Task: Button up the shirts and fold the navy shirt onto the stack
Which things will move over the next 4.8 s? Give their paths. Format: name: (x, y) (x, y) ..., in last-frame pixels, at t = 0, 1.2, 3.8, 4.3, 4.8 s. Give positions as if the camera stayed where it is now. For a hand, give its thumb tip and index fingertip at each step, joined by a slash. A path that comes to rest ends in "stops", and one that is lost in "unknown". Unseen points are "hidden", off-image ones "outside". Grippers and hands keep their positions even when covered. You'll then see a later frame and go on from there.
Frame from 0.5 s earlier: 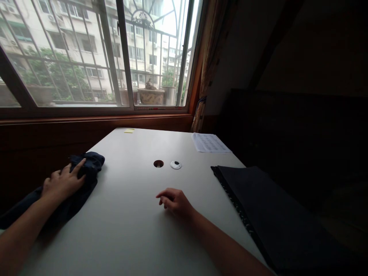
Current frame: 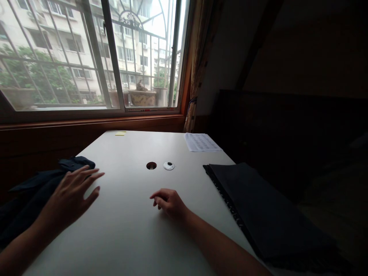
dark gray polo shirt with white trim: (262, 205) (262, 205) hidden (145, 148) (145, 188)
left hand: (99, 188)/(103, 175) (123, 205)/(122, 209) unknown
right hand: (156, 200)/(151, 199) (175, 196)/(171, 191) unknown

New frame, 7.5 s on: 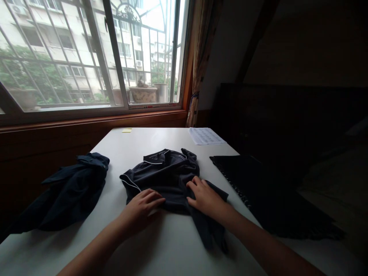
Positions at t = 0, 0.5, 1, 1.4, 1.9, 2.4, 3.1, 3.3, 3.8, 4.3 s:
dark gray polo shirt with white trim: (171, 184) (174, 192) (173, 211) (172, 213) (172, 214) (173, 222) (172, 226) stops
left hand: (157, 208)/(166, 200) (141, 210)/(139, 213) (136, 229)/(139, 233) (156, 211)/(164, 200) (156, 213)/(159, 194) (155, 205)/(160, 199) (142, 190)/(147, 182) (143, 192)/(148, 182) (140, 188)/(142, 188) (140, 187)/(140, 188)
right hand: (189, 198)/(187, 189) (222, 180)/(222, 183) unknown

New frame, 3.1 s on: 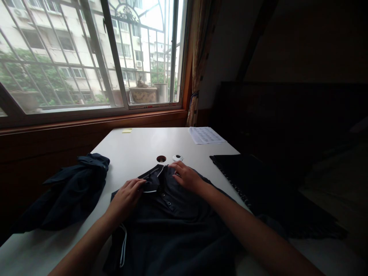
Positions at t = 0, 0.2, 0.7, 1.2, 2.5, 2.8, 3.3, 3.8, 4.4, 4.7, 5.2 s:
left hand: (141, 190)/(147, 182) (142, 192)/(148, 182) (139, 189)/(141, 188) (139, 187)/(140, 188) (147, 194)/(145, 195) (147, 195)/(147, 196) (147, 200)/(147, 200) (146, 196)/(148, 197) (146, 192)/(145, 194) (146, 191)/(146, 193) (147, 189)/(146, 194)
right hand: (175, 176)/(168, 167) (168, 177)/(159, 168) (168, 178)/(166, 177) (165, 181)/(166, 183) (163, 185)/(157, 178) (164, 182)/(160, 181) (168, 177)/(162, 176) (166, 182)/(159, 182) (168, 176)/(162, 175) (160, 187)/(155, 185) (160, 190)/(156, 190)

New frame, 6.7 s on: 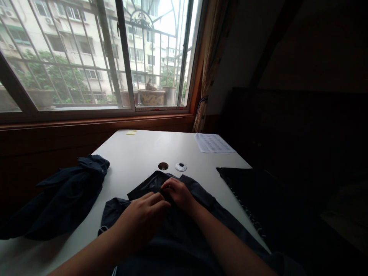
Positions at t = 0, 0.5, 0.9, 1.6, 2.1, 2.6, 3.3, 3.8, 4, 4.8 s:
dark gray polo shirt with white trim: (173, 232) (171, 228) (170, 224) stops
left hand: (163, 210)/(172, 209) (160, 193)/(159, 197) (161, 190)/(162, 192) (159, 189)/(159, 192) (160, 190)/(159, 192) (159, 189)/(160, 192) (159, 189)/(159, 191) stops

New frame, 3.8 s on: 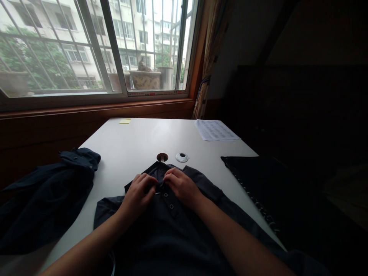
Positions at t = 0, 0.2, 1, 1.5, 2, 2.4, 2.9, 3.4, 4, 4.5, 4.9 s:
left hand: (155, 185)/(158, 185) (155, 188)/(159, 183) (155, 186)/(158, 186) (152, 185)/(161, 181) (152, 189)/(162, 188) (153, 191)/(162, 189) (158, 191)/(162, 191) (159, 191)/(159, 193) (157, 189)/(158, 191) (161, 195)/(167, 191) (158, 193)/(159, 196)
right hand: (167, 181)/(163, 181) (167, 182)/(163, 181) (170, 178)/(167, 179) (171, 175)/(171, 181) (171, 174)/(173, 183) (173, 172)/(175, 185) (173, 172)/(176, 184) (170, 177)/(174, 187) (165, 193)/(164, 195) (168, 185)/(165, 188) (169, 185)/(165, 188)

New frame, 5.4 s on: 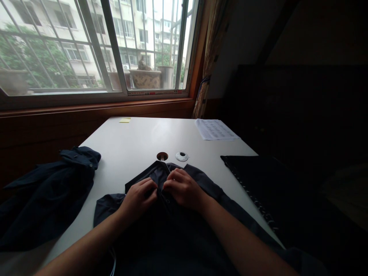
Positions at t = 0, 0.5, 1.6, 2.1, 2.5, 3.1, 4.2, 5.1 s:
right hand: (168, 187)/(164, 190) (166, 190)/(165, 191) (173, 182)/(171, 183) (171, 186)/(163, 183) (170, 187)/(164, 187) (171, 186)/(165, 186) (173, 183)/(166, 183) (173, 182)/(167, 182)

